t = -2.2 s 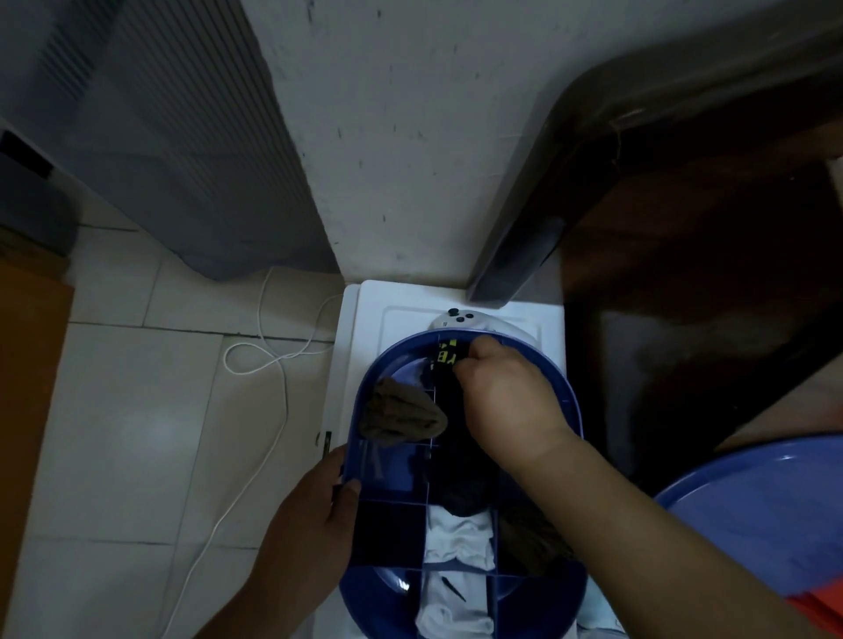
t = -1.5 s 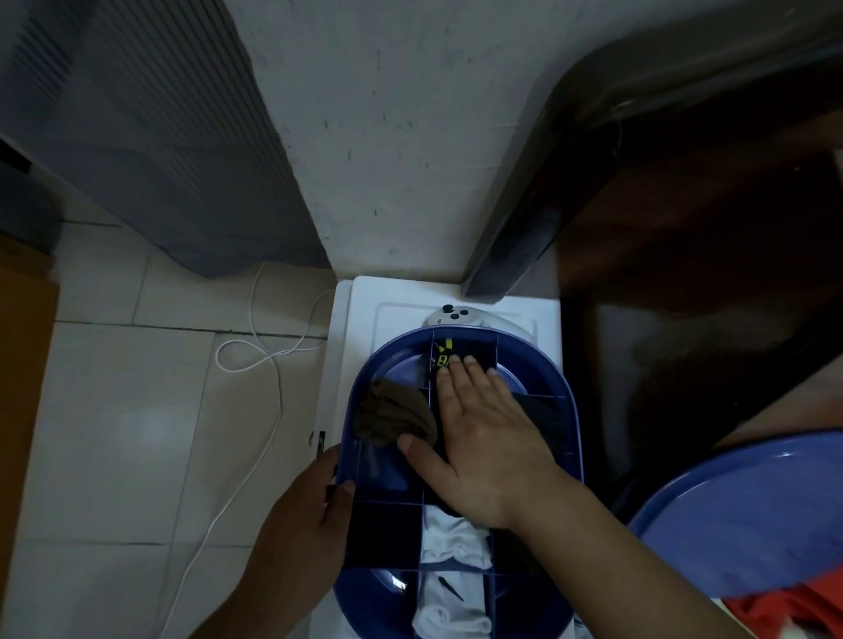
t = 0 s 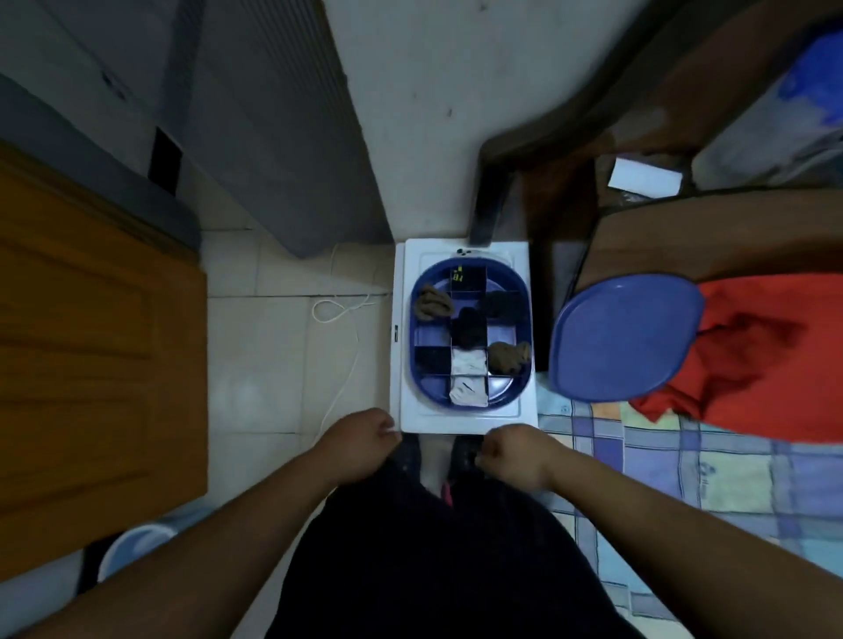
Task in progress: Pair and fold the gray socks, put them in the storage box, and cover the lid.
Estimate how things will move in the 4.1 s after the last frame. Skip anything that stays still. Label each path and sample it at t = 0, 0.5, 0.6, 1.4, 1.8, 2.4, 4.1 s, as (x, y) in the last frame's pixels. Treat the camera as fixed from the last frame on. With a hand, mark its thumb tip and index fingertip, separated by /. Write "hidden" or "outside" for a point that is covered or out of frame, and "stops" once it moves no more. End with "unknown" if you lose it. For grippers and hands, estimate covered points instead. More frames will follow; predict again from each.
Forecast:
left hand: (397, 430)/(392, 430) (326, 465)/(324, 466) (314, 457)/(305, 461) outside outside outside outside
right hand: (478, 457)/(490, 466) (467, 528)/(466, 540) (456, 560)/(460, 583) outside outside outside outside

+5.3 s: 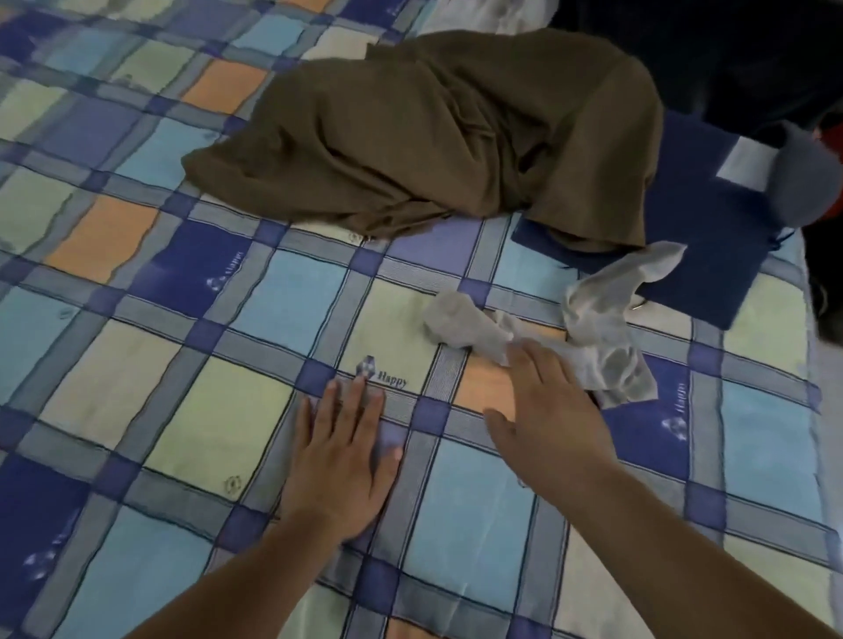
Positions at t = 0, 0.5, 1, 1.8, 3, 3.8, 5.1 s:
gray sock: (494, 336) (468, 323) (518, 317) (519, 470) (529, 496) (551, 501) hidden
gray sock: (606, 310) (606, 310) (606, 310) (606, 310) (606, 310) (610, 298) (574, 497)
left hand: (396, 443)/(371, 388) (393, 446)/(373, 395) (394, 446)/(372, 396) (394, 444)/(373, 393) (392, 446)/(370, 394) (392, 443)/(371, 388) (482, 454)/(486, 453)
right hand: (486, 406)/(510, 344) (471, 336)/(479, 335) (538, 295)/(509, 277) (623, 443)/(581, 433) (533, 465)/(547, 425) (605, 342)/(601, 326) (687, 518)/(683, 499)

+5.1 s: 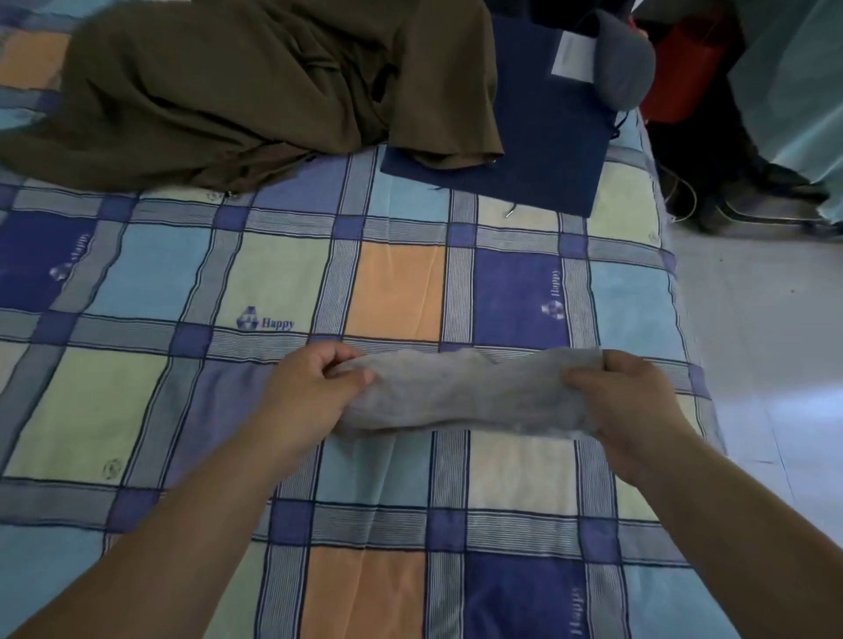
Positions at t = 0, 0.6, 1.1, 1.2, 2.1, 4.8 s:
gray sock: hidden (464, 421) (460, 410) (463, 409) (457, 403) hidden
left hand: (370, 372)/(371, 367) (363, 388)/(355, 374) (431, 430)/(410, 374) (405, 417)/(383, 368) (345, 408)/(341, 400) unknown
right hand: (564, 379)/(558, 364) (568, 396)/(574, 368) (488, 447)/(508, 385) (521, 433)/(550, 376) (541, 370)/(530, 358) unknown

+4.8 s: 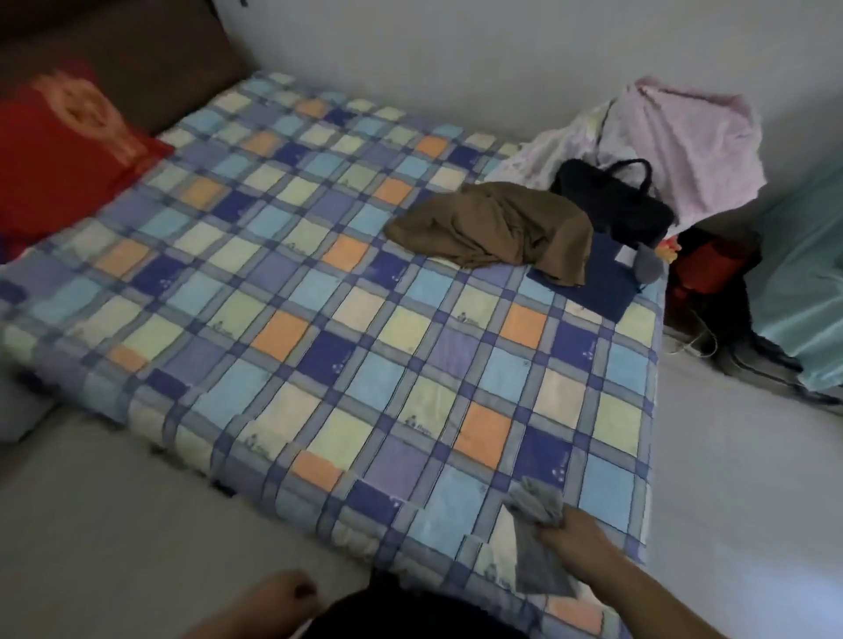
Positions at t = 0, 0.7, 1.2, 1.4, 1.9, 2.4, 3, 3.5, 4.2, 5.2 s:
gray sock: hidden (426, 528) (174, 552) (166, 528) (102, 406) outside outside outside outside outside
gray sock: hidden (419, 522) (170, 546) (160, 524) (97, 405) outside outside outside outside outside

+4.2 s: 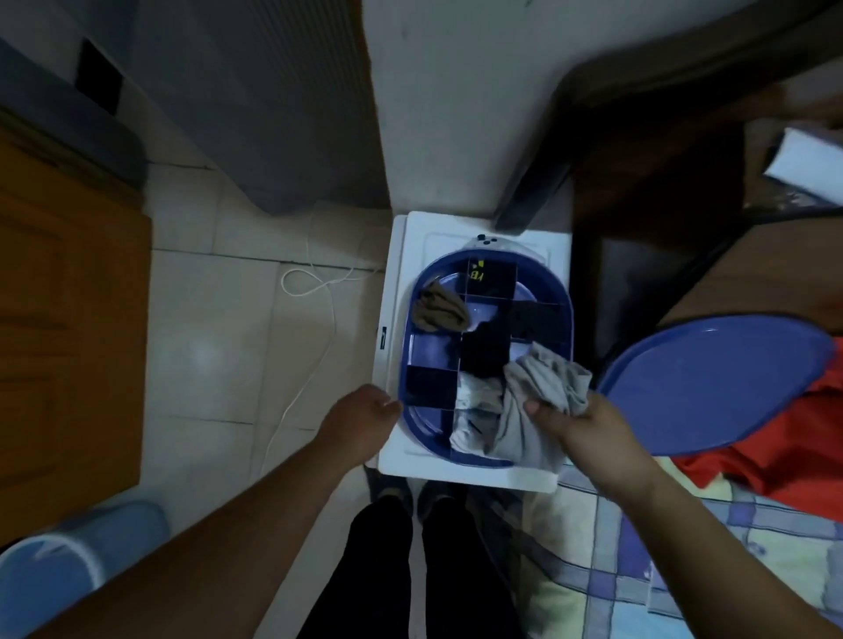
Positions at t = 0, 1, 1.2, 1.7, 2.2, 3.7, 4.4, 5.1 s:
gray sock: (540, 402) (424, 324) (423, 321) (436, 319) (421, 316) (415, 345) (428, 342) (430, 344)
gray sock: (540, 398) (424, 321) (423, 318) (436, 319) (421, 316) (415, 345) (428, 342) (430, 344)
left hand: (398, 401)/(391, 414) (398, 378)/(410, 379) (401, 374)/(411, 375) (403, 374)/(409, 373) (403, 369)/(409, 368) stops
right hand: (529, 404)/(525, 389) (435, 340)/(449, 304) (430, 377)/(427, 352) (438, 391)/(432, 372) (418, 339)/(454, 278) (439, 362)/(435, 345) (417, 392)/(419, 358) (415, 408)/(417, 362)

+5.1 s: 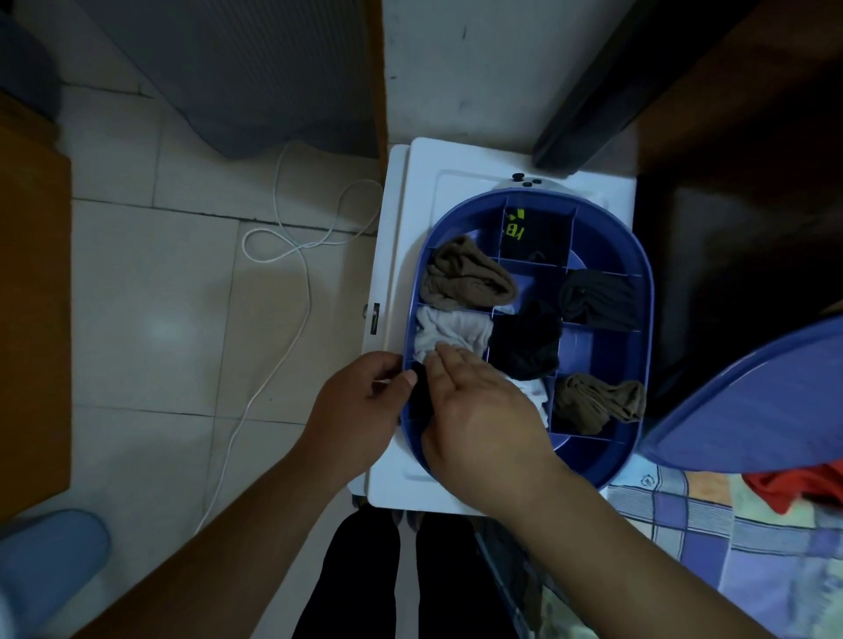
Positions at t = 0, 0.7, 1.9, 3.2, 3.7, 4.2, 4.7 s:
folded brown socks: (465, 277) (465, 277) (465, 277) (465, 277) (465, 277) (465, 277) (443, 274)
right hand: (428, 426)/(428, 356) (525, 373)/(531, 319) (526, 371)/(522, 337) (479, 401)/(505, 344) (429, 399)/(443, 323) (432, 390)/(428, 339) (452, 296)/(464, 263)

